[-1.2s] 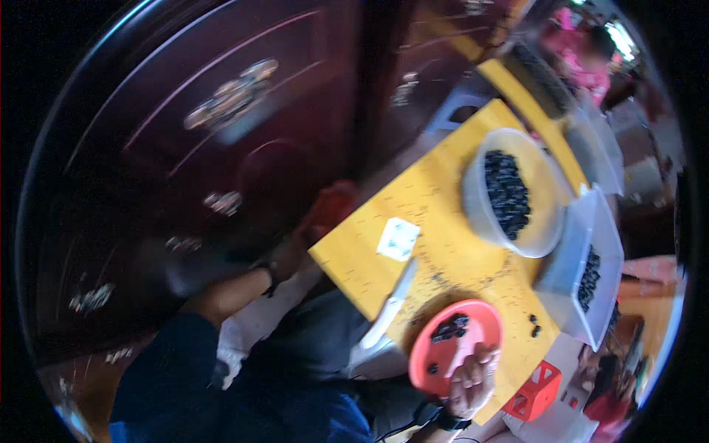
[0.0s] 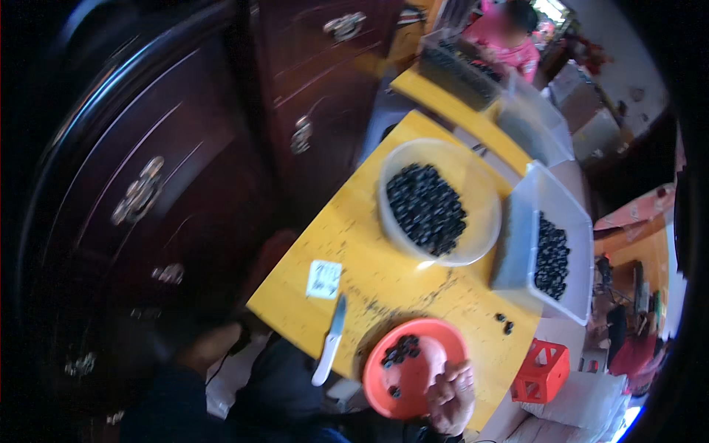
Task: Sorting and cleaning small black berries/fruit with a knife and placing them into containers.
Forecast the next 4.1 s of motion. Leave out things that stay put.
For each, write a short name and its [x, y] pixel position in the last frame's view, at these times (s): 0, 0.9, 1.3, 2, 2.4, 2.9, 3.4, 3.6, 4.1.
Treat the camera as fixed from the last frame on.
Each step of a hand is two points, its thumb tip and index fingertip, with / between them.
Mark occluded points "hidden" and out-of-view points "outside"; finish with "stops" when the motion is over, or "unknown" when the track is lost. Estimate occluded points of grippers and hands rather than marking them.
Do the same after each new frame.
left hand: [331, 233]/[329, 235] [257, 312]/[260, 320] [258, 313]/[260, 321] [264, 312]/[264, 309] [266, 303]/[269, 301] [254, 300]/[259, 298] [267, 321]/[273, 317] [273, 339]/[278, 335] [327, 369]/[331, 348]
right hand: [465, 376]/[462, 370] [484, 374]/[480, 364] [485, 370]/[480, 360] [498, 367]/[481, 366] [498, 368]/[485, 377] [483, 375]/[472, 373] [424, 399]/[428, 389] [403, 396]/[415, 378] [362, 376]/[391, 347]

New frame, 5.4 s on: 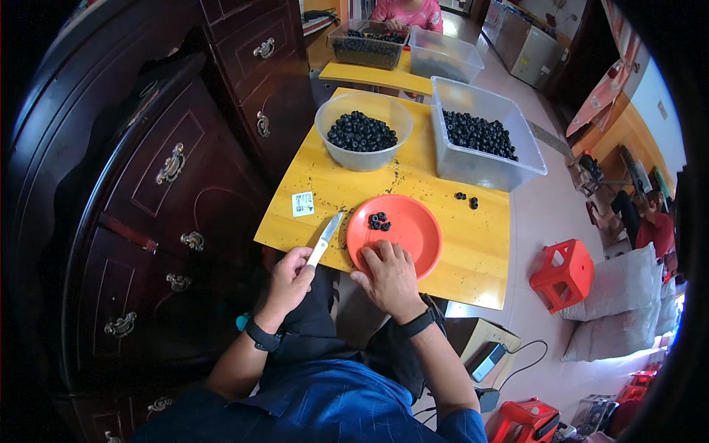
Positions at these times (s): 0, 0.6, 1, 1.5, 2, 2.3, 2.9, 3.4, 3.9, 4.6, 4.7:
white-handled knife: [323, 241] [323, 250] [339, 261] [335, 270] [333, 275] [345, 273] [382, 294] [372, 290] [375, 300] stops
left hand: [313, 268]/[313, 255] [317, 276]/[326, 260] [332, 273]/[341, 272] [331, 274]/[343, 276] [336, 273]/[342, 281] [352, 283]/[354, 280] [387, 309]/[386, 291] [385, 307]/[389, 298] [387, 316]/[386, 293] [394, 315]/[368, 308] [393, 316]/[368, 309]
right hand: [355, 272]/[369, 252] [361, 273]/[377, 264] [388, 250]/[392, 255] [423, 239]/[421, 248] [405, 267]/[420, 262] [413, 255]/[403, 260] [402, 294]/[387, 286] [402, 297]/[398, 298] [404, 297]/[397, 297] [399, 303]/[398, 301] [399, 303]/[398, 301]

